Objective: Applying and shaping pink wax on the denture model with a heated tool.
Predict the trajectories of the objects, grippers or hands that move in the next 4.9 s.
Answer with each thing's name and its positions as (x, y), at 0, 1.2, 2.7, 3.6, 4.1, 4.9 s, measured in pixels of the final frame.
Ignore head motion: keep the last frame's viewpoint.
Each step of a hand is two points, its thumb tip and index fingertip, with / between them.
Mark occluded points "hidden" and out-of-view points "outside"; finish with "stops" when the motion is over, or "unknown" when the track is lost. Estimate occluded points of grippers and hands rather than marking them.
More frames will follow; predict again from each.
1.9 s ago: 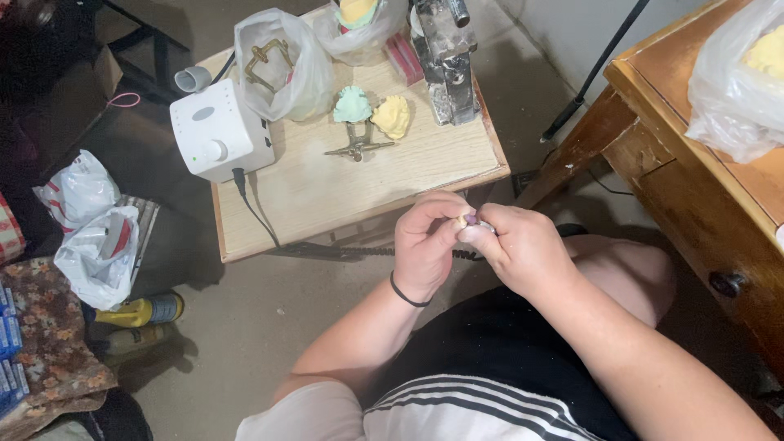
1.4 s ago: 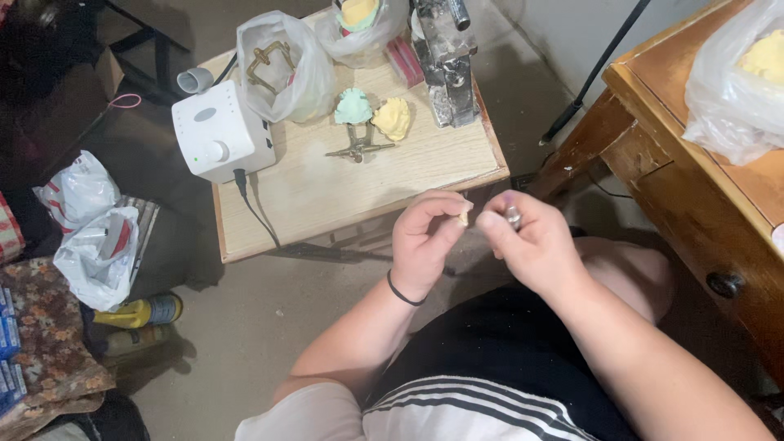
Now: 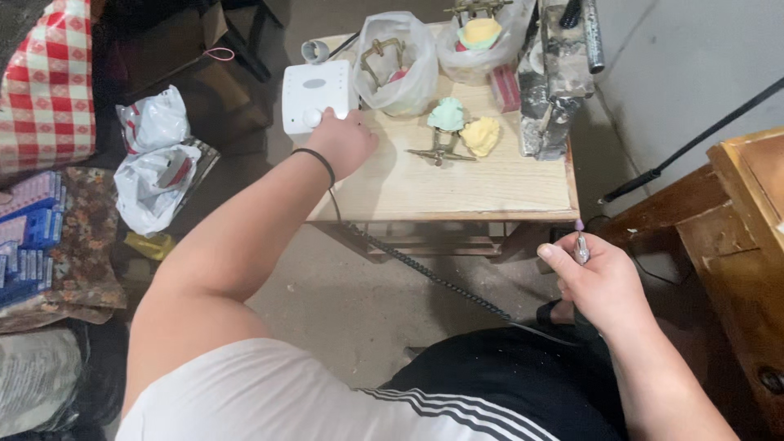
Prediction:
grey rotary dental handpiece: (584, 276) (386, 156) stops
small artificial tooth: hidden hidden (643, 238) outside outside hidden
left hand: (344, 147)/(363, 143) (379, 191)/(382, 182) (589, 216)/(596, 224) (766, 303)/outside outside outside
right hand: (541, 249)/(551, 261) (585, 234)/(595, 205) (639, 247)/(640, 234) (782, 309)/outside outside outside

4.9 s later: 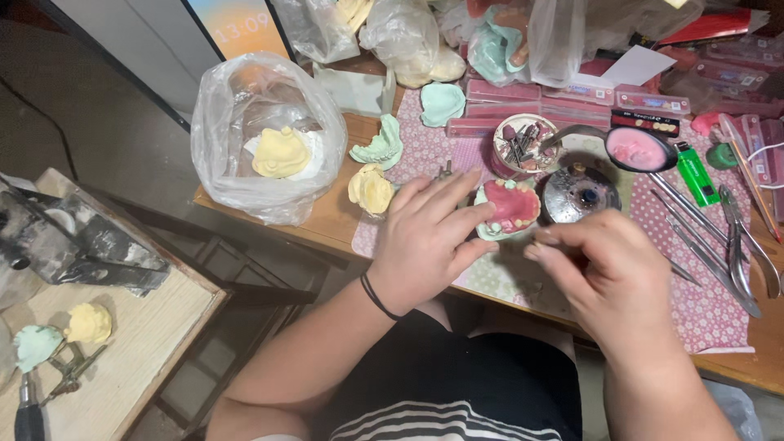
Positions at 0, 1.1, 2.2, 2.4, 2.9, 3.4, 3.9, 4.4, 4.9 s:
left hand: (500, 242)/(492, 211) (489, 245)/(485, 215) (489, 246)/(486, 215) (490, 248)/(485, 217) (489, 246)/(487, 217) (491, 246)/(485, 217) (492, 244)/(485, 219) (489, 241)/(482, 216) (473, 240)/(487, 199)
right hand: (531, 249)/(543, 234) (511, 240)/(508, 221) (504, 246)/(509, 236) (504, 244)/(510, 238) (505, 245)/(517, 242) (509, 245)/(513, 238) (509, 243)/(513, 236) (519, 250)/(523, 197) (481, 263)/(511, 218)

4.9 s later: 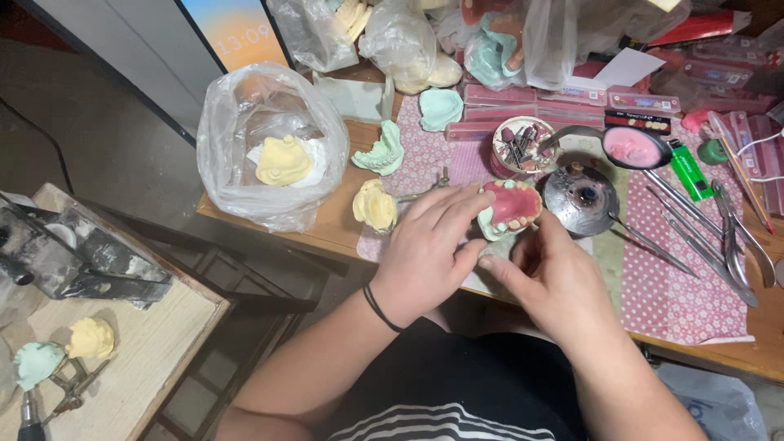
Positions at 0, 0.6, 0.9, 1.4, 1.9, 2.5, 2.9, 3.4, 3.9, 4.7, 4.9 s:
brass articulator with pink wax denture model: (495, 208) (497, 208) (496, 207) (495, 207) (495, 209) (490, 215) (459, 227) (320, 206) (296, 186) (420, 187) (422, 188)
green lower teeth cast: (381, 151) (381, 151) (381, 151) (381, 151) (381, 151) (381, 151) (381, 151) (381, 151) (407, 153) (439, 253) (439, 253)
left hand: (478, 238)/(490, 197) (496, 232)/(493, 212) (496, 229)/(492, 215) (495, 229)/(493, 216) (487, 226)/(491, 210) (459, 246)/(486, 181) (448, 256)/(421, 122) (325, 189)/(328, 182) (305, 171)/(284, 150) (425, 185)/(420, 153) (424, 184)/(418, 154)
right hand: (486, 261)/(513, 217) (511, 235)/(522, 188) (512, 237)/(520, 193) (512, 238)/(519, 195) (512, 244)/(517, 193) (476, 242)/(529, 180) (480, 242)/(486, 155) (411, 190)/(389, 114) (407, 193)/(413, 115) (436, 283)/(467, 217) (438, 284)/(460, 212)

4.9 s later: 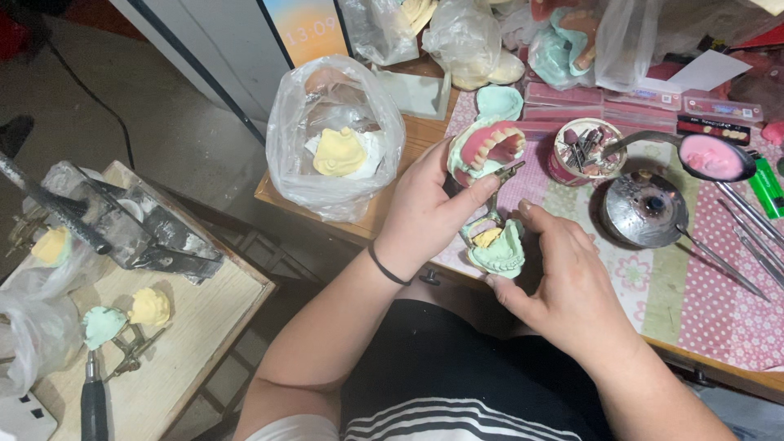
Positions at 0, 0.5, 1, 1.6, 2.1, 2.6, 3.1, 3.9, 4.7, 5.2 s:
brass articulator with pink wax denture model: (489, 184) (487, 184) (490, 181) (490, 181) (510, 213) (516, 227) (498, 222) (500, 233) (558, 230) (563, 232)
green lower teeth cast: (499, 251) (498, 251) (503, 250) (505, 248) (506, 254) (491, 262) (499, 262) (520, 263) (611, 256) (589, 256)
left hand: (492, 181)/(487, 150) (494, 181)/(484, 139) (498, 178)/(484, 130) (495, 179)/(476, 123) (504, 211)/(532, 163) (512, 221)/(544, 223) (489, 294)/(534, 234) (502, 282)/(485, 193) (576, 278)/(564, 179) (558, 277)/(563, 188)
right hand: (493, 282)/(522, 211) (493, 286)/(518, 218) (495, 277)/(518, 214) (494, 276)/(520, 216) (495, 280)/(518, 217) (496, 279)/(522, 214) (508, 292)/(541, 196) (586, 254)/(585, 190) (590, 264)/(623, 242) outside

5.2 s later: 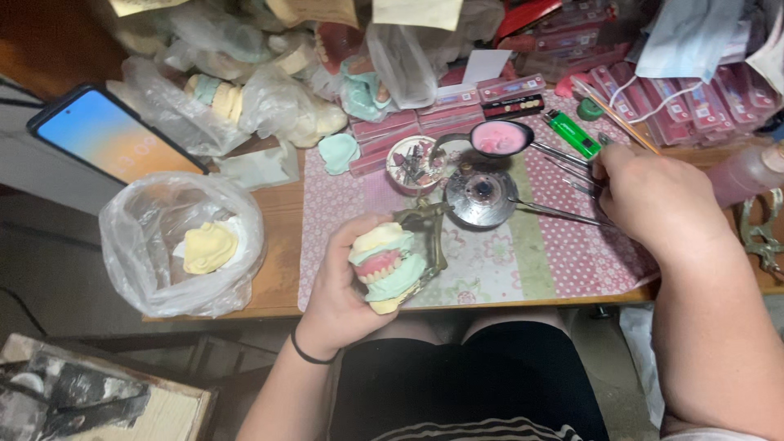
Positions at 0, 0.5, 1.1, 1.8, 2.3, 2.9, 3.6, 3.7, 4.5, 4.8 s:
slim metal wax carver: (582, 175) (624, 185) (561, 260) (508, 290) (488, 263) (495, 264) (493, 303) (492, 304) (485, 296) (487, 274)
right hand: (615, 196)/(608, 175) (649, 170)/(636, 157) (512, 269)/(520, 260) (429, 279)/(443, 277) (421, 270)/(430, 269) (435, 270)/(448, 265) (427, 285)/(443, 284) (426, 285)/(441, 284) (427, 288)/(442, 284) (435, 279)/(454, 270)

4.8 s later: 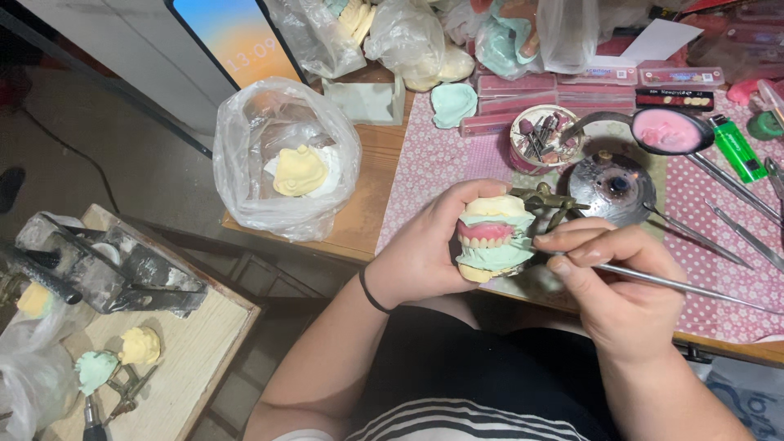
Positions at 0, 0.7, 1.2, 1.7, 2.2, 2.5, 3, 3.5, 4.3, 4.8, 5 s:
brass articulator with pink wax denture model: (500, 234) (502, 234) (416, 205) (273, 249) (343, 240) (461, 209) (509, 214) (525, 212) (548, 227) stops
green lower teeth cast: (495, 255) (496, 256) (417, 221) (273, 274) (347, 259) (457, 221) (499, 216) (506, 195) (543, 210) (548, 207) (548, 207)
slim metal wax carver: (649, 278) (715, 266) (655, 253) (665, 247) stops
dark-bladed metal wax knife: (698, 236) (698, 236) (698, 236) (698, 236) (698, 236) (678, 226) (703, 233) (732, 205) stops
left hand: (504, 279)/(499, 191) (502, 279)/(498, 191) (439, 254)/(389, 158) (322, 306)/(207, 205) (388, 293)/(293, 198) (480, 262)/(436, 170) (507, 265)/(479, 162) (503, 229)/(515, 178) (519, 204)/(542, 169) stops
right hand: (552, 264)/(582, 261) (646, 246)/(683, 250) (677, 267)/(671, 264) (394, 288)/(456, 193) (500, 267)/(509, 275) (714, 251)/(712, 248) (691, 258)/(714, 221) (774, 193)/(712, 181) (764, 194)/(704, 192) (777, 198)/(715, 194) (773, 199)/(715, 195)

